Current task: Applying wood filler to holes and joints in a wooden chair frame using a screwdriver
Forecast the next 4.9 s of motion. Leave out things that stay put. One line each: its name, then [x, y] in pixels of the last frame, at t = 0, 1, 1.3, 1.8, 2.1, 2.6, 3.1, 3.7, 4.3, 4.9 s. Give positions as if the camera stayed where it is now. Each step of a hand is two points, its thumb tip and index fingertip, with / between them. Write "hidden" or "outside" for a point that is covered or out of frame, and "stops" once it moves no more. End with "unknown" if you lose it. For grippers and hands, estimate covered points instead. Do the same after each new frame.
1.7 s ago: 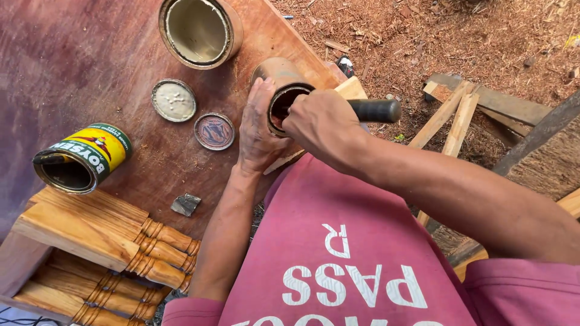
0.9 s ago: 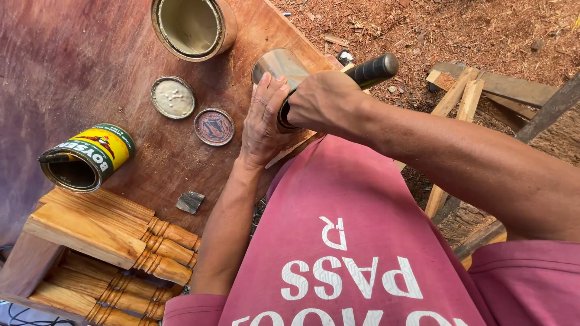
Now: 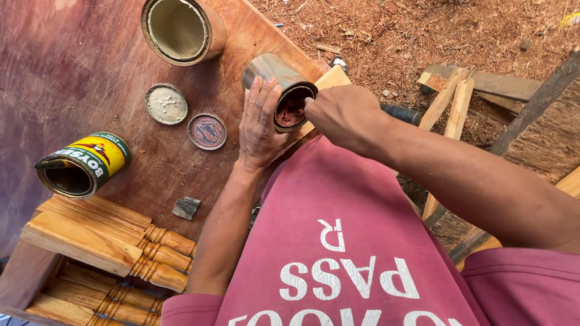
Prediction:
metal can of red paste: [279, 89] [284, 89] [285, 90] [288, 86] [282, 89] [256, 89] stops
chisel-like tool with green and black handle: [381, 110] [346, 114] [343, 125] [345, 147] [334, 142] [334, 142] [366, 145] [360, 111] [375, 138] [372, 136]
small flat wooden board: [319, 95] [319, 95] [319, 95] [319, 95] [319, 95] [319, 95] [319, 95] [293, 120] stops
left hand: [293, 113]/[281, 87] [307, 124]/[292, 97] [303, 116]/[294, 93] [305, 117]/[308, 98] [296, 112]/[283, 87] [280, 111]/[225, 71] [295, 144]/[253, 118] [290, 148]/[271, 117] stops
right hand: [332, 112]/[334, 124] [358, 115]/[320, 116] [346, 123]/[317, 125] [335, 142]/[309, 130] [332, 144]/[309, 123] [356, 158]/[313, 121] [373, 156]/[356, 112] [374, 133]/[352, 109] [377, 146]/[367, 106] [376, 150]/[361, 112]

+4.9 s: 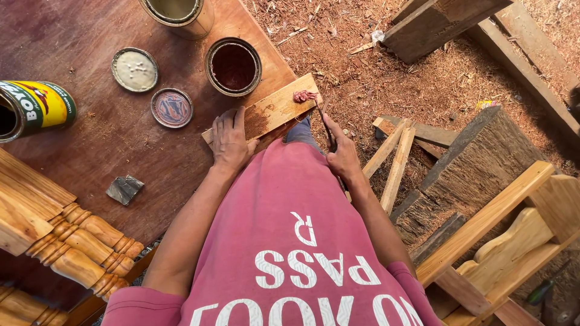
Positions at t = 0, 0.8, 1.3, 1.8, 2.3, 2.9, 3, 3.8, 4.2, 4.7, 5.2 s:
red-stained can lid: [171, 108] [171, 108] [171, 108] [171, 108] [171, 108] [171, 108] [174, 104] [230, 68] stops
chisel-like tool with green and black handle: [332, 140] [339, 148] [331, 146] [322, 129] [326, 140] [346, 151] [346, 151] [365, 162] [360, 105] [285, 53] [230, 1]
left hand: [255, 144]/[242, 109] [256, 144]/[242, 107] [255, 142]/[241, 106] [254, 141]/[240, 104] [254, 140]/[240, 103] [206, 110]/[172, 100] [198, 107]/[154, 97] [248, 93]/[216, 74] [250, 90]/[227, 66] [247, 85]/[225, 63] [231, 82]/[183, 59]
right hand: [334, 154]/[326, 116] [340, 153]/[331, 113] [334, 161]/[329, 108] [328, 140]/[320, 106] [337, 159]/[322, 120] [347, 174]/[350, 132] [346, 173]/[349, 131] [362, 152]/[382, 119] [350, 106]/[359, 76] [287, 33]/[280, 59] [204, 8]/[228, 17]

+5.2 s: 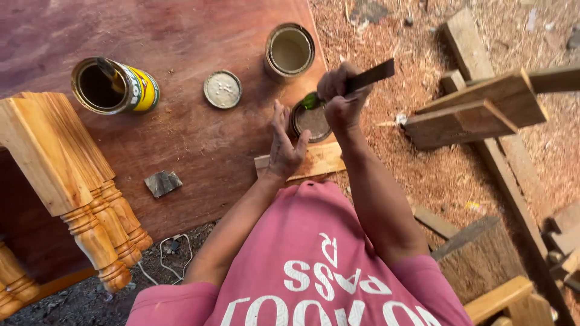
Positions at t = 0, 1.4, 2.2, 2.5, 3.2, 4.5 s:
metal can of cream paste: [289, 53] [317, 55] [322, 49] [323, 51] [332, 53] [324, 54]
chisel-like tool with green and black handle: [349, 85] [349, 99] [318, 77] [325, 82] [332, 82] [325, 93]
left hand: [309, 132]/[280, 103] [329, 76]/[315, 24] [332, 70]/[324, 18] [331, 70]/[326, 20] [337, 72]/[339, 21] [323, 69]/[325, 22]
right hand: [327, 81]/[342, 94] [357, 103]/[328, 70] [321, 66]/[309, 47] [326, 76]/[309, 53] [329, 75]/[310, 51] [322, 86]/[315, 85]

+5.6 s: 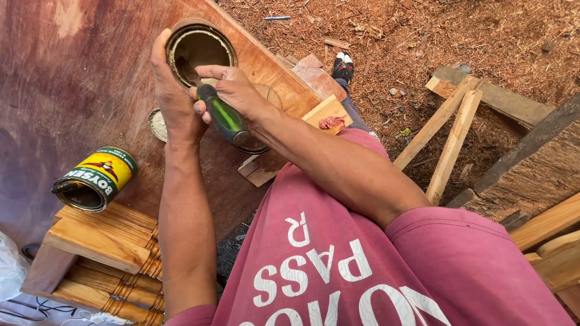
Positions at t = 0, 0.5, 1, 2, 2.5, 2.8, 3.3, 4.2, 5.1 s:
chisel-like tool with green and black handle: [213, 101] [212, 107] [243, 122] [270, 109] [281, 104] [282, 105] [273, 107] stops
left hand: [191, 75]/[162, 34] [195, 70]/[165, 35] [232, 82]/[154, 34] [251, 82]/[256, 67] [258, 77]/[255, 67] [251, 80]/[251, 69] [245, 76]/[247, 69] [244, 80]/[243, 68] [246, 89]/[247, 82]
right hand: [195, 84]/[195, 69] [197, 94]/[198, 68] [232, 132]/[218, 81] [299, 150]/[257, 113] [309, 143]/[274, 110] [302, 131]/[271, 109] [298, 131]/[264, 108] [295, 143]/[255, 92] [296, 129]/[274, 111]

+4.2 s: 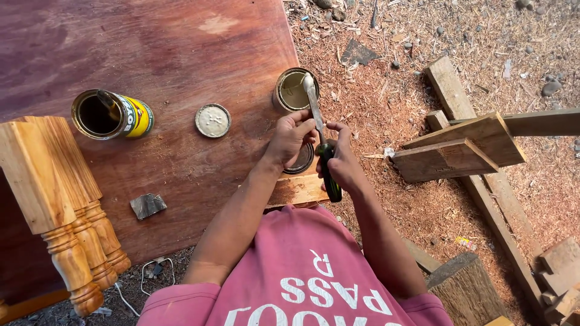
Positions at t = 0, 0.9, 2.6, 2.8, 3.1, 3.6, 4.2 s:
chisel-like tool with green and black handle: [323, 145] [324, 146] [340, 240] [339, 241] [334, 234] [338, 239] [336, 226]
left hand: [318, 119]/[319, 115] [326, 121]/[321, 121] [224, 28]/outside unknown
right hand: [331, 171]/[327, 127] [324, 169]/[320, 149] [343, 262]/[343, 218] [345, 262]/[341, 219] [340, 254]/[338, 216] [350, 261]/[341, 217] [334, 238]/[337, 209]

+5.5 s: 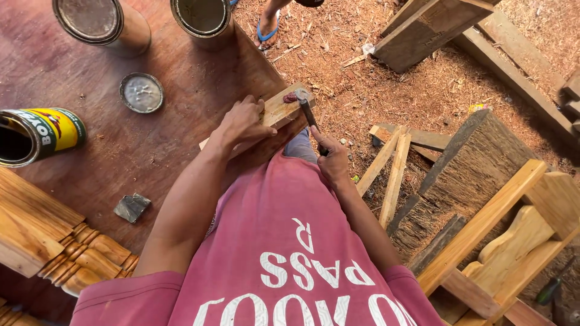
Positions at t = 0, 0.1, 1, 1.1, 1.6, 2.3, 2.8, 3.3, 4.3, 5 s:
chisel-like tool with green and black handle: [316, 134] [317, 135] [315, 144] [317, 146] [312, 128] [328, 150] [287, 57] [254, 11] outside [254, 5]
left hand: [273, 134]/[262, 105] [275, 134]/[263, 105] [273, 130]/[265, 106] [272, 129]/[265, 105] [270, 130]/[261, 111] [276, 139]/[261, 107] [246, 75]/[238, 77] [243, 25]/[245, 54] [225, 29]/outside [224, 30]/outside
right hand: [327, 154]/[313, 128] [327, 155]/[313, 129] [315, 154]/[310, 124] [317, 156]/[311, 126] [315, 139]/[305, 123] [334, 157]/[326, 120] [312, 56]/[276, 68] [290, 38]/[264, 28] outside/[223, 2] outside/[237, 11]

